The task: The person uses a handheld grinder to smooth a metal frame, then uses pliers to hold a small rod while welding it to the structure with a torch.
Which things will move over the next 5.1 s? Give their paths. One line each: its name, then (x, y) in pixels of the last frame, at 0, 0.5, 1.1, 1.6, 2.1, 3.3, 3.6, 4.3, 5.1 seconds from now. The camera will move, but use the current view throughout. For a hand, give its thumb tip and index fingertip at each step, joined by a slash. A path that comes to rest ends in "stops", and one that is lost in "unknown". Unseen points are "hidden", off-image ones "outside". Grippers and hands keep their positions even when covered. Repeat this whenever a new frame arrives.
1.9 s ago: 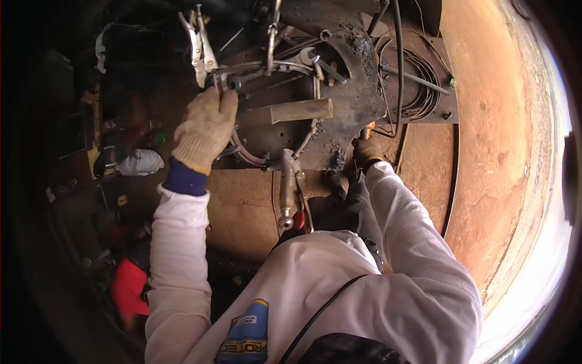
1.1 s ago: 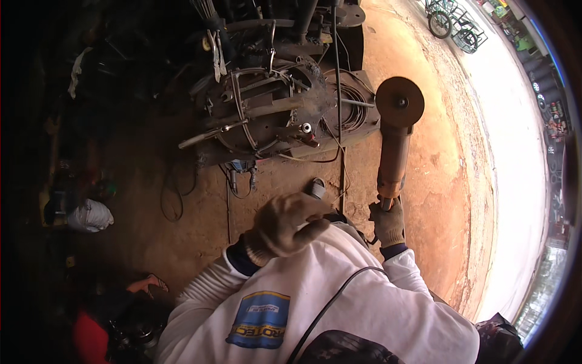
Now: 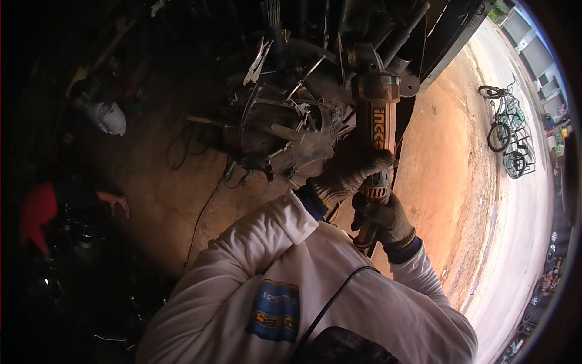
orange angle grinder: (377, 132) (377, 134) (373, 223) (297, 251) (230, 223) (199, 234) (204, 231) stops
left hand: (391, 160)/(387, 135) (391, 158)/(370, 127) (370, 245)/(376, 228) (292, 263)/(300, 258) (228, 219)/(243, 220) (185, 234)/(201, 224) (189, 221)/(205, 218) (192, 225)/(208, 223) (188, 224)/(203, 217)
right hand: (364, 210)/(359, 190) (353, 196)/(366, 165) (343, 270)/(346, 269) (299, 299)/(307, 289) (254, 259)/(263, 248) (310, 162)/(316, 165) (323, 168)/(319, 164) (295, 184)/(291, 179) (248, 214)/(240, 209)

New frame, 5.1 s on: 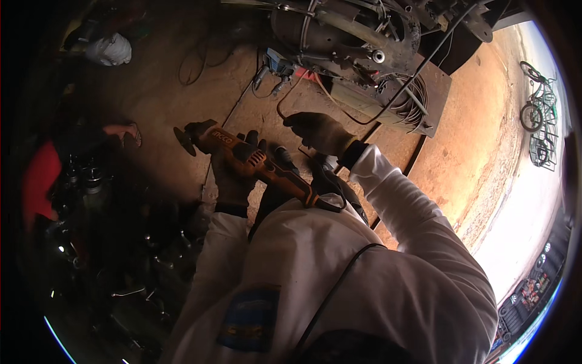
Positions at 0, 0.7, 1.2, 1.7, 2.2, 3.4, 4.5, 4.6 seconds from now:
orange angle grinder: (238, 154) (146, 113) (126, 140) (133, 90) (175, 43) (196, 60) (198, 52) (198, 53)
left hand: (216, 146)/(236, 134) (129, 108)/(155, 94) (115, 139)/(138, 130) (125, 89)/(146, 88) (167, 42)/(182, 38) (190, 58)/(201, 62) (198, 46)/(204, 49) (198, 47)/(204, 50)
right hand: (296, 129)/(285, 122) (174, 78)/(172, 102) (185, 38)/(192, 35) (232, 29)/(239, 31) (251, 21)/(259, 24) (263, 32)/(270, 32) (242, 38)/(241, 41) (241, 43)/(239, 49)

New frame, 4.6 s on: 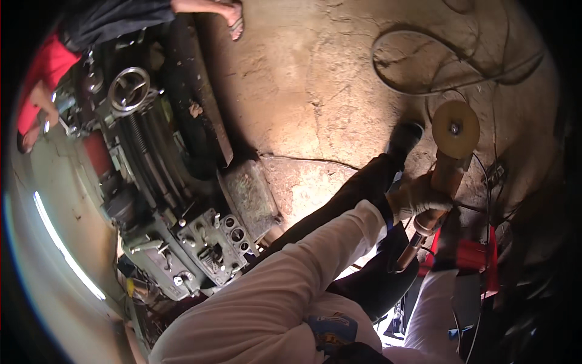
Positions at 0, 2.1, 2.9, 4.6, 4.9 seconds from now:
orange angle grinder: (445, 177) outside outside outside outside
left hand: (451, 207)/(452, 184) outside outside outside outside
right hand: (468, 213)/(462, 199) outside outside outside outside

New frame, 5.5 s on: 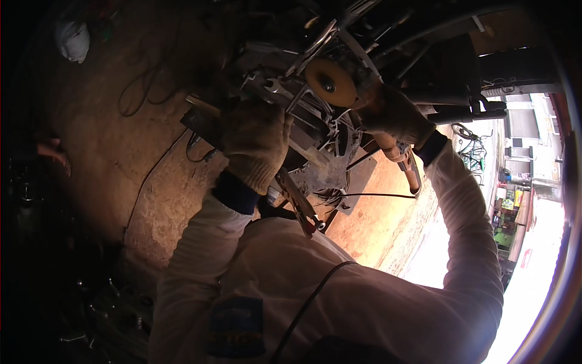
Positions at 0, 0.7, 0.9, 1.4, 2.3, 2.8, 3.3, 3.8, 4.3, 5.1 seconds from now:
right hand: (361, 121)/(356, 97) (362, 117)/(354, 87) (361, 114)/(356, 86) (360, 115)/(351, 78) (364, 120)/(355, 80) (364, 113)/(353, 83) (360, 116)/(350, 82) (361, 118)/(351, 81) (359, 119)/(355, 88) (367, 111)/(358, 88)

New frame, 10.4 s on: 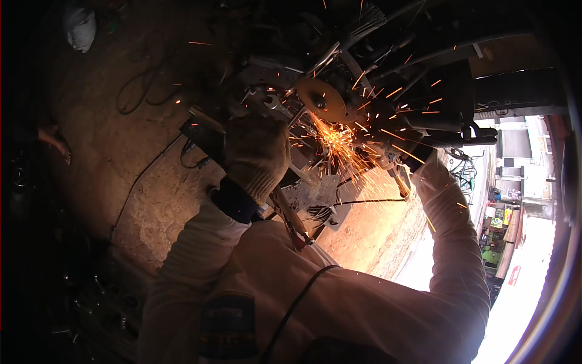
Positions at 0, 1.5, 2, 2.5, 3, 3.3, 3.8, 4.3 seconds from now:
orange angle grinder: (365, 131) (392, 245) (367, 249) (324, 246) (266, 233) (260, 207) (250, 188) (290, 162)
left hand: (285, 133)/(275, 133) (318, 332)/(331, 316) (322, 262)/(319, 257) (291, 253)/(282, 259) (236, 268)/(226, 257) (240, 249)/(234, 246) (247, 211)/(244, 207) (263, 198)/(257, 194)
right hand: (359, 138)/(350, 112) (396, 245)/(396, 228) (380, 251)/(372, 235) (333, 244)/(325, 237) (272, 230)/(266, 225) (259, 196)/(256, 196) (259, 199)/(261, 198) (281, 235)/(280, 234)

